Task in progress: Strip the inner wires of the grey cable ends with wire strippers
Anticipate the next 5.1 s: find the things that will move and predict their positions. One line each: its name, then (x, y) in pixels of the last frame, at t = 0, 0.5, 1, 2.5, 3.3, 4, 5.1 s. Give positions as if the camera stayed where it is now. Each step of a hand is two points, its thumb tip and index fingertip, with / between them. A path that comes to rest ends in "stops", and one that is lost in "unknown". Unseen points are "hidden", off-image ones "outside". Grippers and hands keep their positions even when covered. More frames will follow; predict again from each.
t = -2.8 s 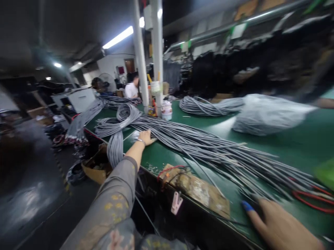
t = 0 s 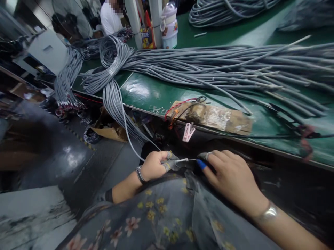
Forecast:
thin metal pick: (194, 160) (193, 165) hidden (191, 167) (192, 165) (193, 161) (193, 160)
left hand: (177, 166)/(178, 162) (182, 167)/(181, 165) (180, 167)/(178, 165) (181, 166)/(177, 165) (179, 164)/(177, 163) (185, 165)/(178, 163) (183, 163)/(178, 163)
right hand: (201, 161)/(206, 167) (197, 164)/(196, 168) (199, 169)/(196, 173) (197, 167)/(198, 173) (199, 166)/(203, 174) (200, 163)/(206, 171) (201, 160)/(205, 167)

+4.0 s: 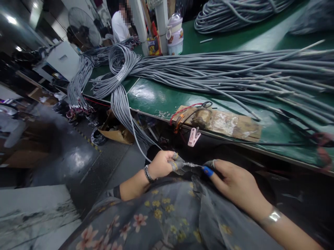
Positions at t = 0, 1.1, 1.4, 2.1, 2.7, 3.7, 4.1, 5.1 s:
grey cable: (143, 154) (143, 155) (142, 156) (142, 158) (150, 155) (150, 151) (144, 153) (146, 153)
thin metal pick: (199, 166) (199, 165) (197, 165) hidden hidden (207, 148) hidden hidden
left hand: (190, 169)/(184, 167) (189, 167)/(184, 167) (189, 168)/(184, 168) (180, 166)/(177, 166) (202, 165)/(194, 161) (195, 171)/(188, 169) (193, 166)/(185, 164) (186, 161)/(180, 164)
right hand: (207, 168)/(213, 177) (208, 165)/(212, 172) (200, 167)/(203, 174) (219, 165)/(222, 175) (199, 158)/(201, 161) (190, 155)/(194, 163) (212, 159)/(200, 160) (190, 167)/(187, 161)

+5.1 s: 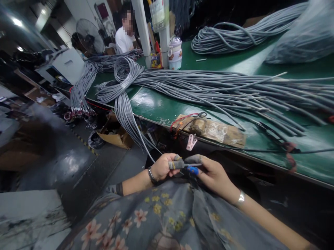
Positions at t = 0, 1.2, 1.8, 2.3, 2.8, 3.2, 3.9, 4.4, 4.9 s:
grey cable: (150, 156) (150, 154) (149, 153) (147, 144) (148, 143) (149, 145) (145, 149) (147, 148) (148, 148)
thin metal pick: hidden (205, 160) hidden hidden hidden (215, 136) (211, 134) (214, 137) (207, 150)
left hand: (186, 163)/(180, 167) (187, 177)/(184, 174) (183, 175)/(183, 174) (183, 159)/(182, 157) (186, 151)/(182, 150) (188, 155)/(182, 155) (181, 158)/(178, 158) (187, 153)/(181, 153) (185, 161)/(180, 161)
right hand: (189, 169)/(186, 163) (188, 161)/(197, 172) (190, 171)/(192, 179) (201, 140)/(196, 155) (194, 134)/(191, 145) (193, 134)/(189, 143) (196, 137)/(187, 146) (194, 136)/(190, 144) (197, 139)/(191, 147)

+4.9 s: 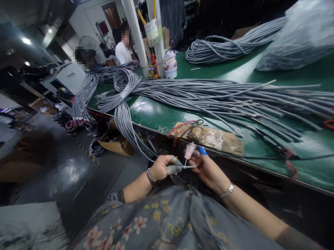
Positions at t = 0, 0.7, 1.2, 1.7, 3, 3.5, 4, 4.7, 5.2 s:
grey cable: (147, 158) (141, 166) (140, 166) (142, 164) (142, 161) (142, 162) (143, 162) (146, 161) (144, 165)
thin metal pick: (205, 158) (197, 175) (193, 175) (193, 177) (193, 170) (191, 174) (197, 169) (204, 162) hidden
left hand: (184, 171)/(180, 170) (181, 178)/(178, 175) (179, 179)/(176, 177) (183, 183)/(177, 179) (180, 174)/(174, 171) (181, 176)/(175, 173) (184, 177)/(178, 174) (184, 183)/(182, 181) (184, 184)/(179, 180)
right hand: (195, 147)/(191, 155) (203, 176)/(208, 182) (201, 173)/(212, 181) (197, 175)/(208, 188) (199, 170)/(207, 180) (200, 174)/(209, 183) (194, 173)/(196, 175) (195, 167)/(203, 176) (195, 175)/(199, 181)

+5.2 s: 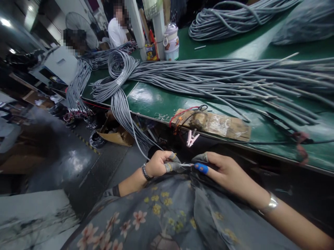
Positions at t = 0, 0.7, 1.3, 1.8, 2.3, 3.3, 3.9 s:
grey cable: (143, 154) (145, 154) (144, 157) (146, 157) (144, 154) (146, 158) (151, 154)
thin metal pick: hidden hidden hidden (198, 176) hidden hidden (204, 156)
small whitish cable wrapping scrap: hidden (193, 164) (193, 159) (214, 156) (242, 152) hidden hidden
left hand: (185, 172)/(180, 168) (189, 170)/(185, 167) (189, 159)/(183, 159) (184, 164)/(185, 162) (188, 161)/(180, 161) (199, 169)/(187, 162) (192, 166)/(184, 166)
right hand: (197, 163)/(200, 169) (197, 158)/(198, 165) (196, 159)/(200, 165) (195, 168)/(199, 176) (243, 159)/(242, 167) (193, 160)/(197, 165) (193, 161)/(196, 167)

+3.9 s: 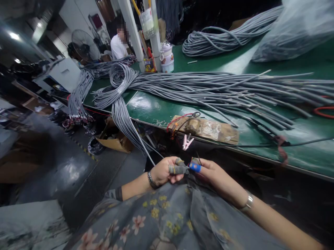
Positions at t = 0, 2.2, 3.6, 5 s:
black wire strippers with red strap: (267, 132) (271, 129) (198, 164) (194, 171)
left hand: (188, 168)/(182, 169) (185, 158)/(177, 162) (185, 161)/(178, 164) (192, 171)/(178, 168)
right hand: (188, 163)/(192, 170) (268, 127)/(281, 131) (202, 168)/(195, 161) (194, 168)/(200, 178)

